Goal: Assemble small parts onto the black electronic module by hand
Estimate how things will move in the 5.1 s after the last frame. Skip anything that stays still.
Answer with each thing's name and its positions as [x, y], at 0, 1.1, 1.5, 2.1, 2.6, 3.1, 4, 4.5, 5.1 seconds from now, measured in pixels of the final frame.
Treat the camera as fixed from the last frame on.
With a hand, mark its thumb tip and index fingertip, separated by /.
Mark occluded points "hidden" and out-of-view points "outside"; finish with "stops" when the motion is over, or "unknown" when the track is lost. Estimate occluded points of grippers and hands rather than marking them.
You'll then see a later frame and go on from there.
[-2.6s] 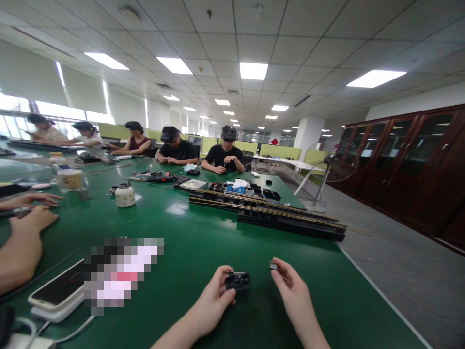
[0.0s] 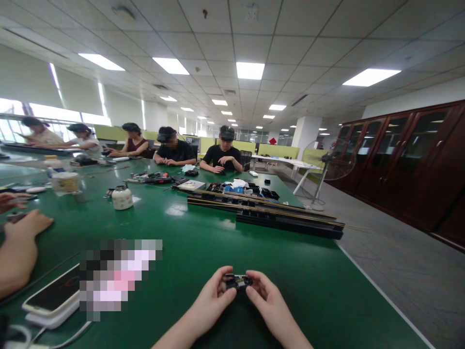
left hand: [239, 290]/[234, 271] [240, 292]/[238, 279] [237, 286]/[234, 270] [236, 286]/[236, 271] [235, 286]/[243, 283] [234, 286]/[234, 267] [237, 287]/[235, 272] [239, 286]/[237, 282] [237, 282]/[235, 282]

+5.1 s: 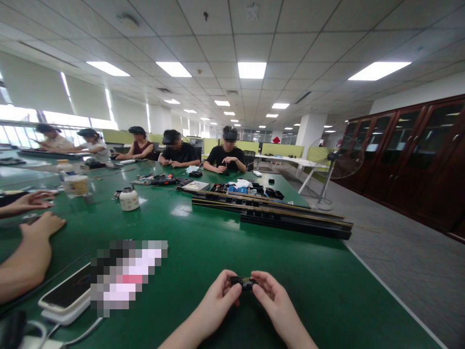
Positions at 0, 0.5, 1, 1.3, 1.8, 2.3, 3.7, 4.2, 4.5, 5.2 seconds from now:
small metallic part: [246, 281] [245, 282] [245, 284] [246, 286] [247, 284] [264, 270] [247, 287] stops
left hand: [242, 282]/[240, 283] [241, 282]/[239, 275] [246, 290]/[242, 282] [247, 298]/[242, 281] [244, 293]/[241, 278] [244, 292]/[240, 277] [247, 292]/[243, 281] [240, 284]/[240, 279] [242, 289]/[240, 273] [243, 290]/[246, 280]
right hand: [254, 284]/[250, 275] [251, 286]/[248, 278] [253, 284]/[247, 277] [247, 290]/[245, 281] [249, 289]/[245, 284] [266, 272]/[263, 264] [251, 295]/[247, 287] [251, 289]/[249, 272] [253, 284]/[253, 272] [254, 282]/[248, 282]

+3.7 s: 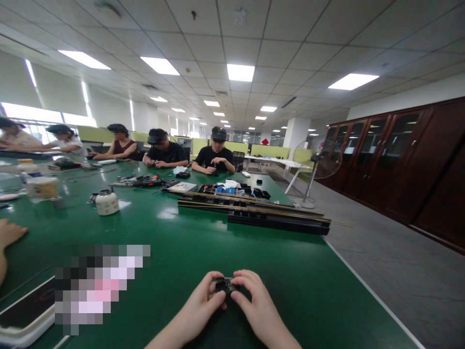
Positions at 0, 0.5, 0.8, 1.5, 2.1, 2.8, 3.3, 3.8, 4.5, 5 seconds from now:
small metallic part: [230, 286] [229, 282] [231, 280] [231, 283] [232, 281] [231, 282] [232, 285] [237, 278] [256, 262] [260, 261]
right hand: [234, 293]/[230, 286] [235, 287]/[233, 272] [236, 282]/[237, 271] [237, 281]/[232, 281] [238, 279]/[236, 272] [234, 287]/[232, 273] [232, 289]/[230, 282] [238, 281]/[236, 274] [257, 266]/[258, 258] [259, 265]/[260, 257]

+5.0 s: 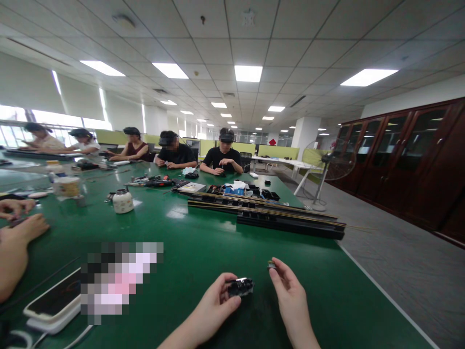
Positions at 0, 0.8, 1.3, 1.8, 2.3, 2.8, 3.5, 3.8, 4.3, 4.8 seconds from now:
small metallic part: [272, 265] [266, 268] [250, 281] [245, 291] [246, 291] [246, 288] [243, 288] stops
left hand: [242, 300]/[239, 282] [243, 300]/[240, 282] [243, 299]/[241, 282] [244, 302]/[242, 285] [244, 303]/[242, 285] [243, 304]/[242, 285] [240, 296]/[238, 281] [239, 294]/[236, 274] [239, 292]/[246, 286] [238, 294]/[238, 272]
right hand: [271, 268]/[272, 260] [266, 271]/[266, 262] [251, 284]/[247, 275] [250, 297]/[243, 290] [250, 296]/[244, 289] [251, 291]/[246, 283] [247, 295]/[246, 278] [248, 292]/[246, 278] stops

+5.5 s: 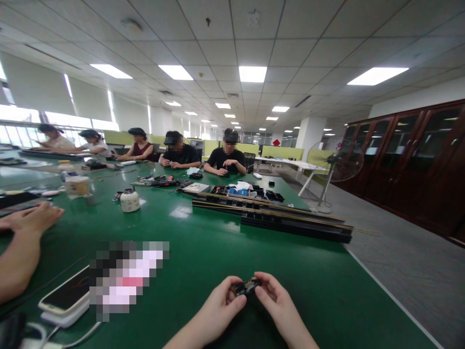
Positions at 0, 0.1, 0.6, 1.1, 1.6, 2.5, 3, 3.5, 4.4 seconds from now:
small metallic part: [249, 285] [249, 285] [248, 285] [247, 286] [247, 289] [248, 292] [266, 271] [290, 263] [258, 281]
left hand: [248, 297]/[245, 285] [248, 296]/[245, 287] [248, 296]/[244, 287] [247, 296]/[243, 282] [247, 299]/[244, 287] [248, 305]/[245, 284] [247, 300]/[243, 282] [246, 299]/[241, 282] [244, 306]/[243, 281]
right hand: [257, 287]/[254, 275] [257, 287]/[253, 276] [256, 288]/[253, 275] [256, 288]/[253, 277] [251, 295]/[247, 282] [250, 297]/[246, 288] [268, 275]/[267, 266] [291, 266]/[292, 258] [260, 285]/[259, 274]

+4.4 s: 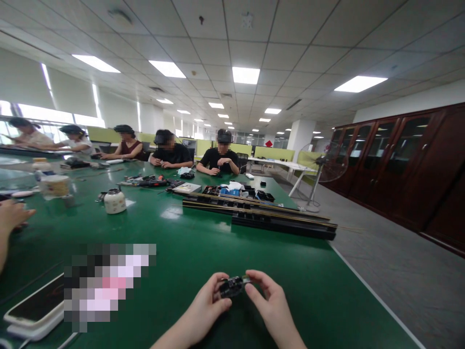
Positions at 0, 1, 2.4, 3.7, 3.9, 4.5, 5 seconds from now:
small metallic part: [246, 279] [235, 284] [237, 285] [241, 283] [247, 278] [277, 264] [253, 275]
left hand: [231, 305]/[231, 280] [231, 292]/[230, 279] [236, 303]/[236, 283] [235, 300]/[231, 280] [235, 300]/[231, 280] [231, 290]/[226, 272] [230, 295]/[227, 274]
right hand: [247, 283]/[246, 273] [241, 292]/[239, 273] [242, 284]/[241, 273] [242, 287]/[239, 279] [247, 281]/[245, 272] [274, 267]/[279, 259] [252, 277]/[253, 267]

